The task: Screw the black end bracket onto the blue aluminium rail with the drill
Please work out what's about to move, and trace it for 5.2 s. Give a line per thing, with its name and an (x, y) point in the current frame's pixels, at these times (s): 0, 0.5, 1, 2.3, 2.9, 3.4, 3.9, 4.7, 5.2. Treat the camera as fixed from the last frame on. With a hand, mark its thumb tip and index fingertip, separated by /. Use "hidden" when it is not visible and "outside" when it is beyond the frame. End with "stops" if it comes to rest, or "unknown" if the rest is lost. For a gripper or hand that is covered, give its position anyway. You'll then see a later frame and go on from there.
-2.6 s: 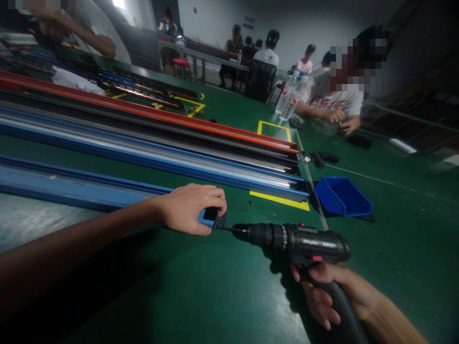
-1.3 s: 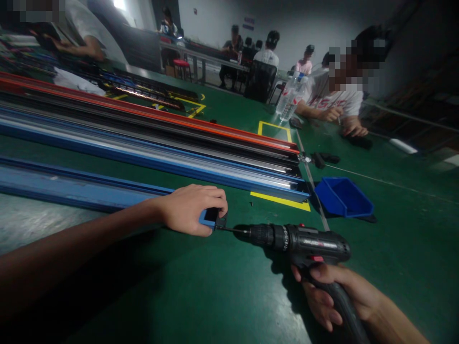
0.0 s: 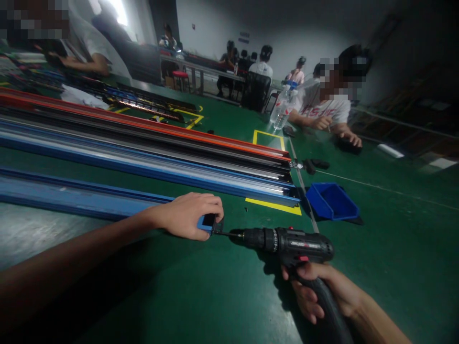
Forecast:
black cordless drill: (298, 251) (312, 247) (343, 234) (328, 240) (297, 220) (298, 227) stops
small dark screw: (246, 209) (246, 209) hidden hidden (215, 180) (219, 188) (220, 189) (222, 191) (224, 193)
left hand: (206, 235)/(215, 225) (226, 213)/(226, 214) (247, 207)/(247, 214) outside (216, 179)/(213, 181) (222, 187)/(219, 185) (222, 189)/(219, 186) (223, 192)/(220, 188) (224, 195)/(219, 185)
right hand: (299, 271)/(286, 278) (313, 266)/(296, 265) (339, 248)/(327, 241) (323, 255)/(309, 247) (293, 236)/(279, 232) (297, 243)/(281, 240) stops

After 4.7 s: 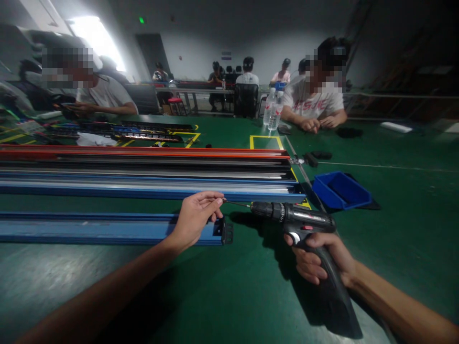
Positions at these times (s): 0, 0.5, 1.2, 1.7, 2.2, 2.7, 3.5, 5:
black cordless drill: (303, 224) (305, 225) (320, 213) (312, 220) (309, 222) stops
left hand: (226, 200)/(223, 197) (228, 203)/(222, 195) (227, 213)/(223, 218) stops
right hand: (307, 242)/(290, 241) (310, 243)/(291, 242) (324, 233)/(307, 232) (319, 242)/(303, 241) (317, 245)/(302, 243) (315, 243)/(300, 242) (312, 242)/(302, 246) (311, 243)/(299, 247)

